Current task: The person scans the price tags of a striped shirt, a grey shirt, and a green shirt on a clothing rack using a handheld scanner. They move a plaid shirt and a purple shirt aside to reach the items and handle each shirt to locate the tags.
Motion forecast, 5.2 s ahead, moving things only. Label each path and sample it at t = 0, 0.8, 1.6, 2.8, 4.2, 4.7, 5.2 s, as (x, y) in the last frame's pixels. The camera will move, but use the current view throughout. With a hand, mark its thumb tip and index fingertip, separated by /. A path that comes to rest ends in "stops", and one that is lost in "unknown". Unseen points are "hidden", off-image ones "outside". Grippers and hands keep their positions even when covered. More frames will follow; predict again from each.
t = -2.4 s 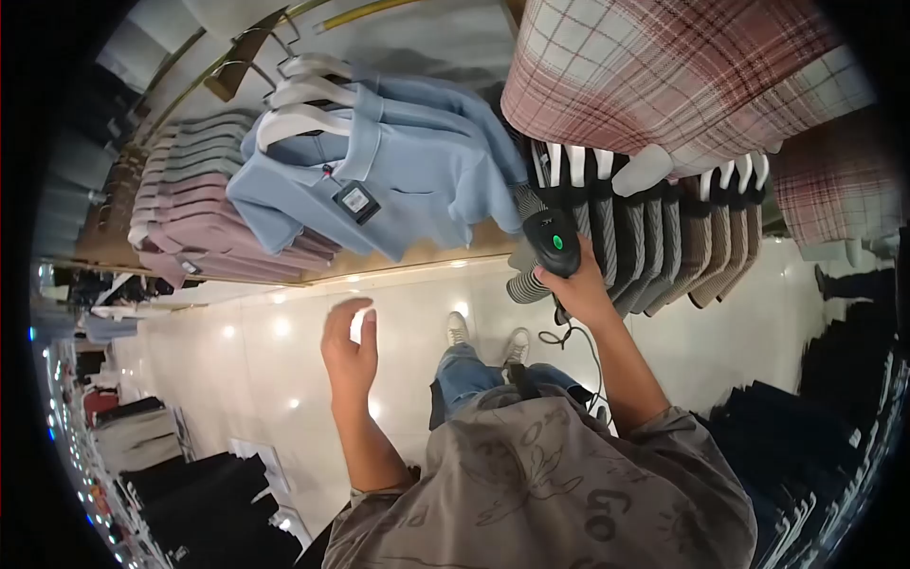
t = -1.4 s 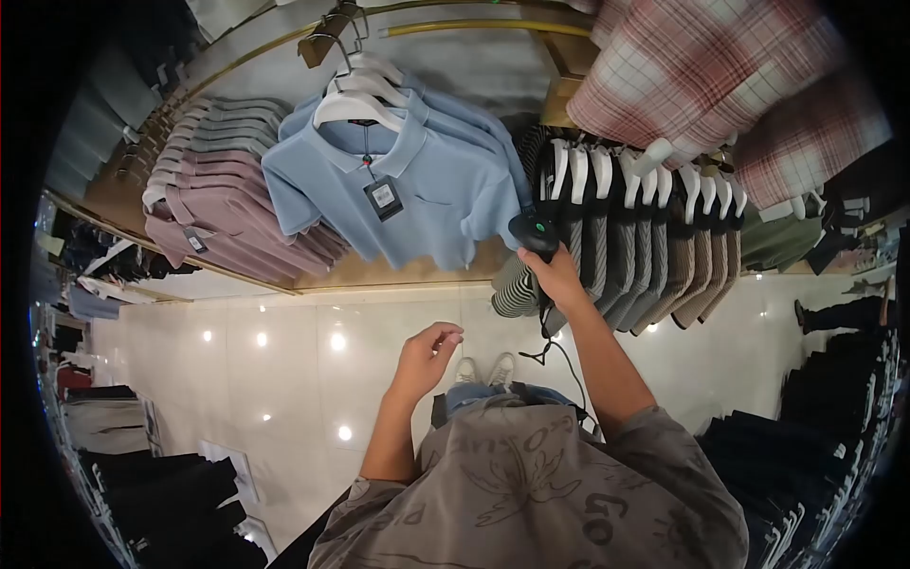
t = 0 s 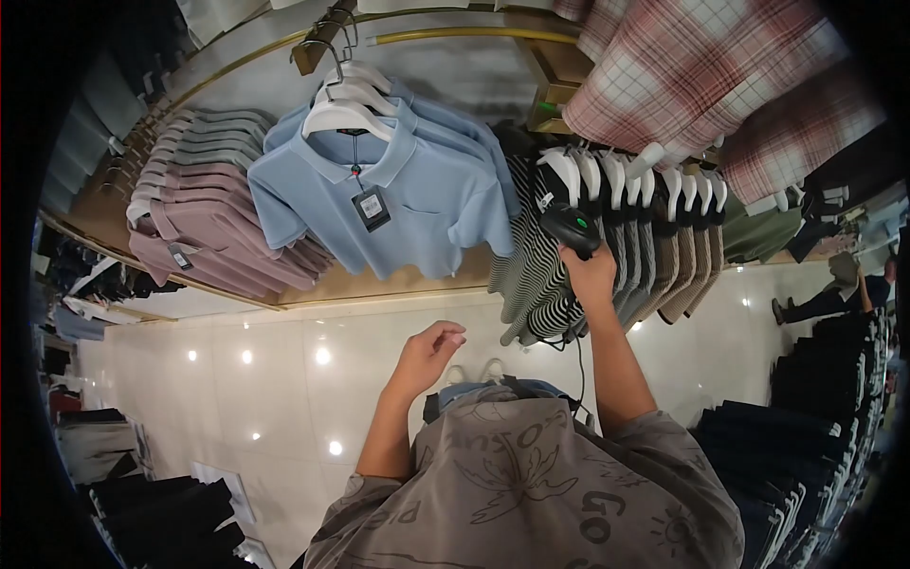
black handheld barcode scanner: (570, 230) (642, 322) (691, 440) (658, 309) (562, 285) stops
black-and-white striped polo shirt on a white hanger: (537, 263) (565, 281) (549, 313) (462, 283) (419, 340) (426, 339) (417, 341)
left hand: (458, 339)/(459, 333) (457, 330)/(461, 324) (488, 321)/(479, 293) (354, 343)/(377, 319) (382, 378)/(396, 342) (429, 374)/(433, 345) (428, 373)/(428, 350)
right hand: (563, 247)/(581, 244) (626, 340)/(639, 321) (660, 419)/(675, 409) (634, 340)/(648, 293) (545, 313)/(543, 289) stops

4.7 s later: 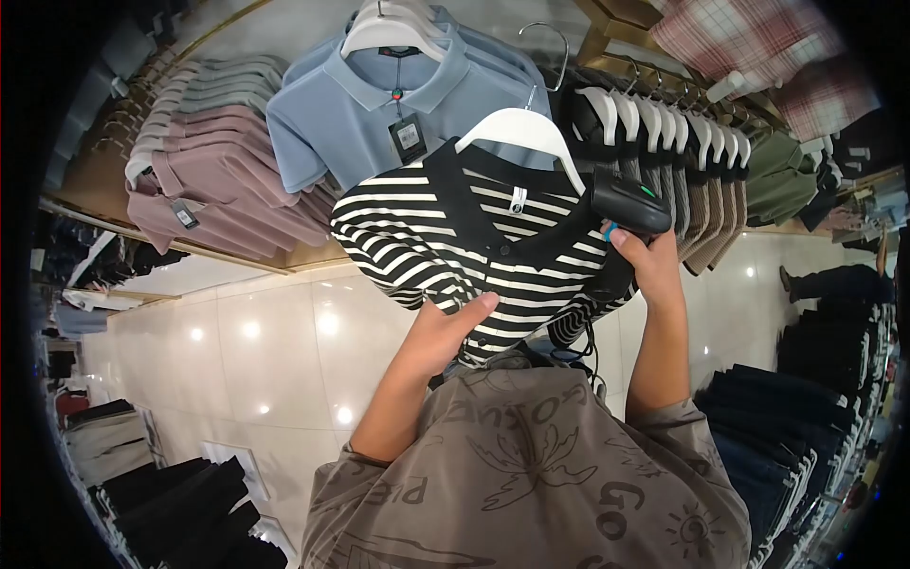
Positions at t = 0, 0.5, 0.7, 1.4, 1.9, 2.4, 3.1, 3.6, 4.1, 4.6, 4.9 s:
black handheld barcode scanner: (628, 206) (631, 208) (637, 209) (644, 225) (644, 229) (642, 226) (639, 230) (631, 236) (629, 239) (622, 242) (618, 245)
black-and-white striped polo shirt on a white hanger: (483, 263) (476, 263) (477, 263) (481, 280) (483, 285) (477, 287) (476, 288) (471, 289) (466, 291) (456, 297) (452, 303)
left hand: (490, 301)/(488, 272) (494, 296)/(490, 272) (501, 313)/(499, 287) (518, 340)/(515, 311) (519, 341)/(518, 315) (520, 349)/(516, 317) (516, 345)/(515, 316) (506, 339)/(504, 308) (501, 339)/(500, 314) (490, 345)/(491, 320) (485, 350)/(483, 322)
right hand: (613, 234)/(609, 212) (616, 236)/(612, 214) (622, 240)/(618, 213) (631, 258)/(623, 230) (630, 263)/(623, 237) (628, 261)/(621, 236) (626, 266)/(619, 237) (616, 270)/(611, 241) (613, 274)/(607, 246) (605, 278)/(599, 250) (601, 282)/(594, 253)

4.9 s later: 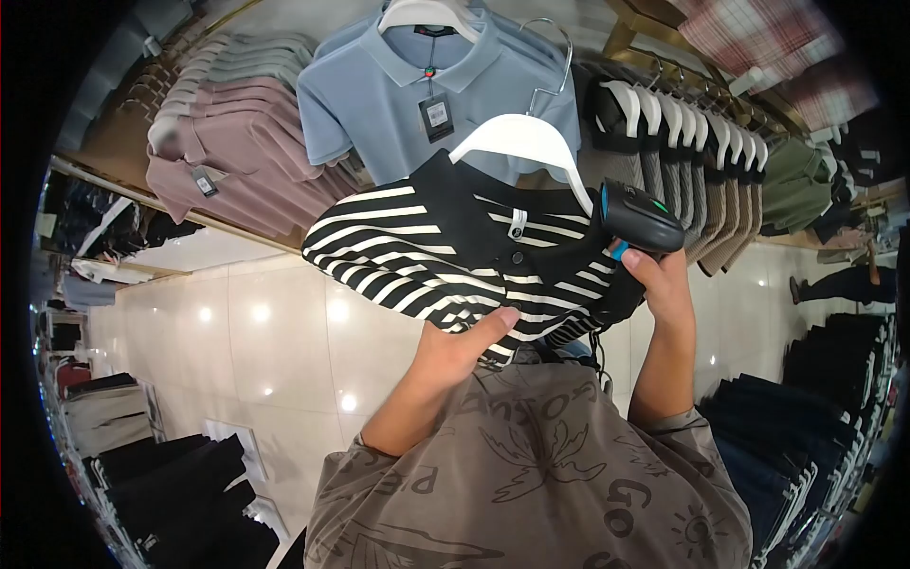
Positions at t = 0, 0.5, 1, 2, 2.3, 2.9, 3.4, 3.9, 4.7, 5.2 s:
black handheld barcode scanner: (641, 220) (650, 218) (683, 222) (723, 208) (723, 206) (717, 200) (742, 197) (738, 199) (731, 206) (721, 196)
black-and-white striped polo shirt on a white hanger: (478, 266) (491, 273) (537, 264) (562, 228) (569, 227) (553, 229) (544, 209) (555, 201) (550, 211) (546, 212)
left hand: (509, 314)/(508, 286) (522, 318)/(519, 281) (554, 315)/(550, 279) (569, 315)/(557, 278) (551, 327)/(548, 297) (533, 330)/(526, 294) (465, 323)/(457, 305) (416, 301)/(422, 294) (385, 262)/(407, 241) (408, 260)/(430, 252)
right hand: (624, 256)/(618, 228) (636, 254)/(627, 223) (670, 251)/(662, 228) (710, 233)/(704, 206) (716, 223)/(709, 200) (717, 215)/(700, 204) (744, 211)/(723, 204) (737, 212)/(718, 208) (727, 223)/(716, 203) (722, 211)/(703, 201)

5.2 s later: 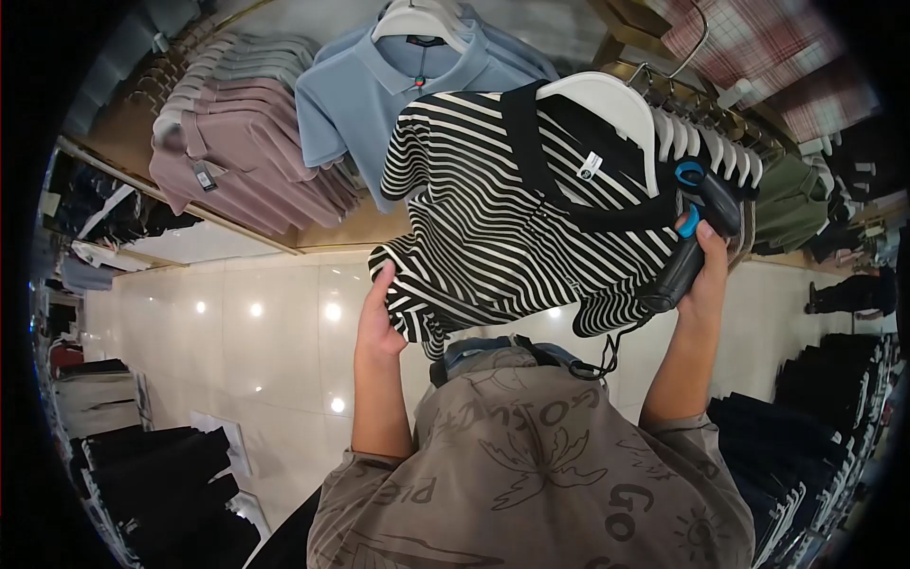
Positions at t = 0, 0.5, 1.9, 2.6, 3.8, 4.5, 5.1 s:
black handheld barcode scanner: (704, 208) (700, 207) (714, 226) (690, 296) (661, 269) (664, 340) (655, 353)
black-and-white striped polo shirt on a white hanger: (523, 220) (524, 213) (533, 213) (477, 267) (526, 299) (403, 331) (403, 319)
left hand: (390, 263)/(412, 256) (424, 257)/(425, 248) (454, 251)/(474, 243) (436, 287)/(446, 281) (449, 266)/(437, 245) (174, 219)/(239, 208) (239, 173)/(277, 191)
right hand: (703, 222)/(685, 213) (702, 219)/(681, 217) (712, 241)/(702, 224) (686, 330)/(672, 264) (653, 310)/(645, 259) (649, 385)/(640, 323) (642, 400)/(634, 338)

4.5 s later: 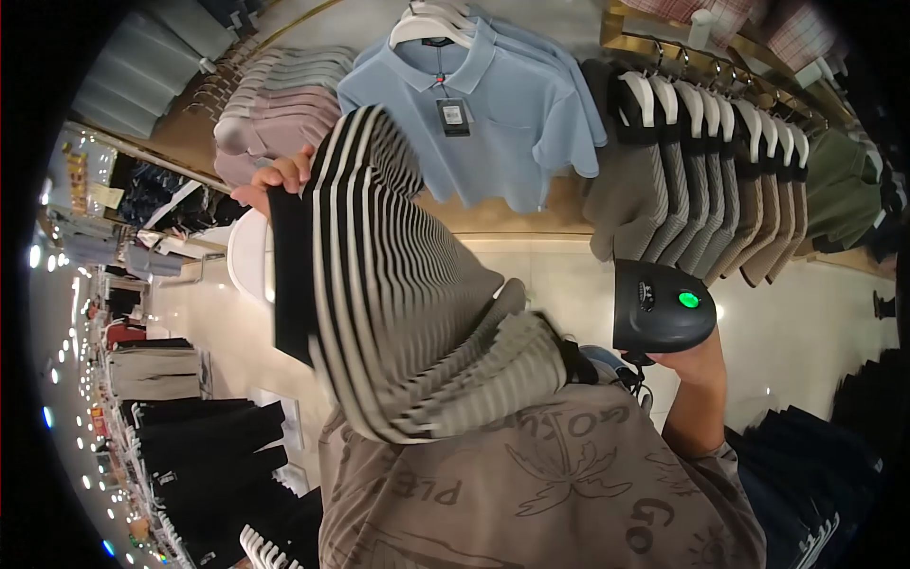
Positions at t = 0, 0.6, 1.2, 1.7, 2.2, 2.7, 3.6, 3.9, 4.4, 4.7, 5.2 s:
black handheld barcode scanner: (663, 309) (652, 324) (709, 317) (700, 284) (677, 300) (693, 279) (773, 209) (761, 208) (746, 216) (737, 226) (760, 250)
black-and-white striped polo shirt on a white hanger: (412, 292) (400, 274) (467, 272) (509, 272) (514, 277) (531, 295) (519, 216) (508, 212) (518, 204) (533, 203) (506, 180)
left hand: (227, 197)/(273, 187) (270, 161)/(292, 171) (414, 160)/(415, 141) (451, 202)/(462, 174) (488, 203)/(499, 177) (500, 211)/(501, 177) (397, 180)/(408, 182) (390, 177)/(403, 181) (400, 166)/(407, 158) (444, 200)/(443, 191) (560, 311)/(565, 310)
right hand: (642, 357)/(639, 291) (634, 375)/(632, 306) (685, 362)/(686, 306) (668, 321)/(679, 271) (650, 348)/(656, 273) (660, 330)/(672, 260) (761, 248)/(749, 199) (746, 252)/(736, 198) (719, 260)/(726, 199) (708, 266)/(709, 220) (716, 292)/(741, 205)

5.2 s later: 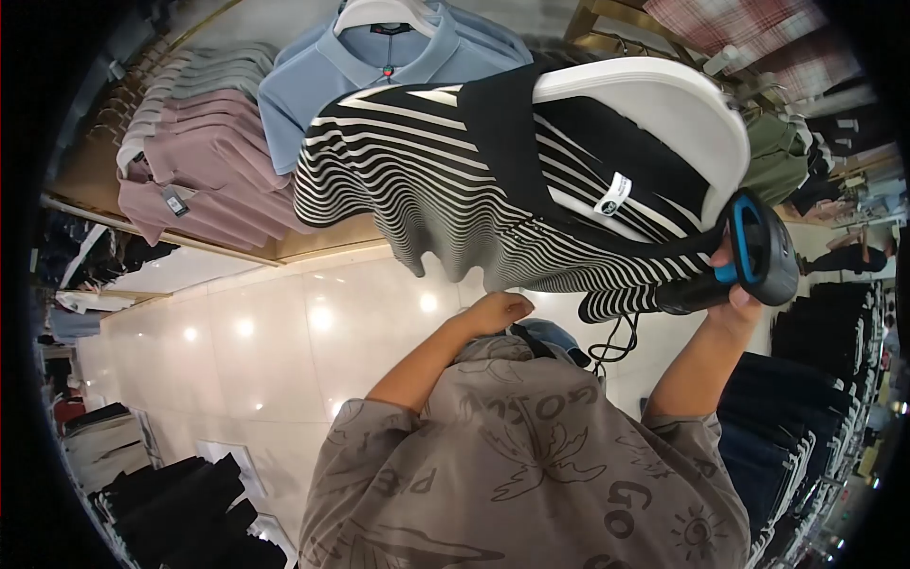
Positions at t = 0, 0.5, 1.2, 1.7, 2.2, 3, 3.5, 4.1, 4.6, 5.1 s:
black handheld barcode scanner: (759, 256) (835, 281) (793, 203) (756, 178) (721, 177) (655, 189) (667, 196) (672, 176) (716, 190) (576, 243)
black-and-white striped polo shirt on a white hanger: (498, 192) (502, 160) (535, 153) (551, 165) (536, 155) (516, 180) (544, 207) (536, 233) (530, 224) (534, 137)
left hand: (527, 312)/(528, 310) (501, 296)/(480, 271) (479, 279)/(466, 279) (418, 311)/(409, 313) (490, 201)/(512, 213) (460, 140)/(515, 170) (491, 177)/(485, 160) (494, 131)/(481, 135) (468, 113)/(448, 112) (460, 76)/(435, 82)
right hand: (731, 295)/(735, 215) (809, 323)/(822, 252) (775, 238)/(774, 188) (735, 206)/(734, 165) (691, 204)/(697, 169) (623, 228)/(628, 185) (635, 236)/(644, 194) (667, 207)/(656, 183) (688, 196)/(691, 163) (553, 285)/(555, 259)

